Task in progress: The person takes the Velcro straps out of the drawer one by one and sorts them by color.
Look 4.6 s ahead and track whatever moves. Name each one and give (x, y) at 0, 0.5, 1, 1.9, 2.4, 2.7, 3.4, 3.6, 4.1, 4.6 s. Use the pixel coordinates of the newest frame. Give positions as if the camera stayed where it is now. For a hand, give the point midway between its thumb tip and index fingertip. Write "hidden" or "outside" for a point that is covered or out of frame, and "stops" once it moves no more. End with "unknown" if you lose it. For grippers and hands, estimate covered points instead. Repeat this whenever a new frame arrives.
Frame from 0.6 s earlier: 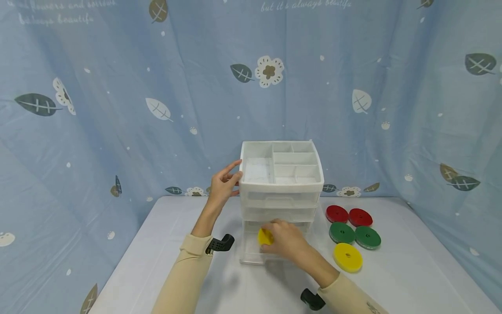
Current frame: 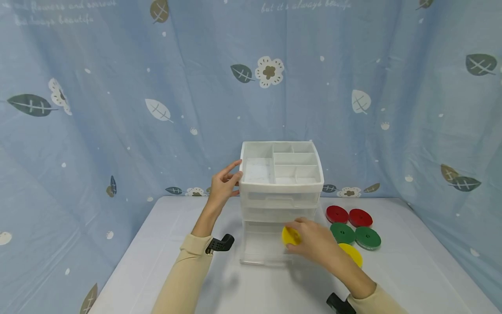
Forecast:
yellow Velcro strap roll: (293, 236) (327, 239) (360, 248) (378, 262) stops
right hand: (285, 240) (321, 240) (355, 249) (371, 264) (370, 265) (369, 262) (369, 260) (368, 260) (351, 251) (310, 260)

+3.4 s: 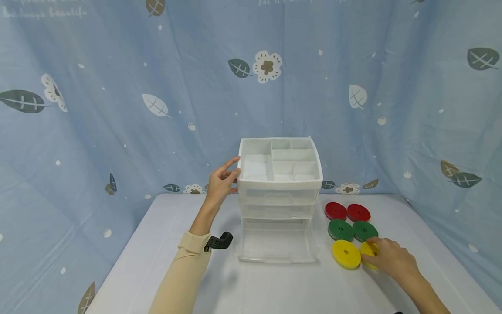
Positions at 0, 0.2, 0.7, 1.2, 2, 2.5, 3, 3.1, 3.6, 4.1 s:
right hand: (366, 256) (366, 256) (348, 248) (307, 256) (275, 264) (278, 260) (279, 257) (279, 257) (278, 247) unknown

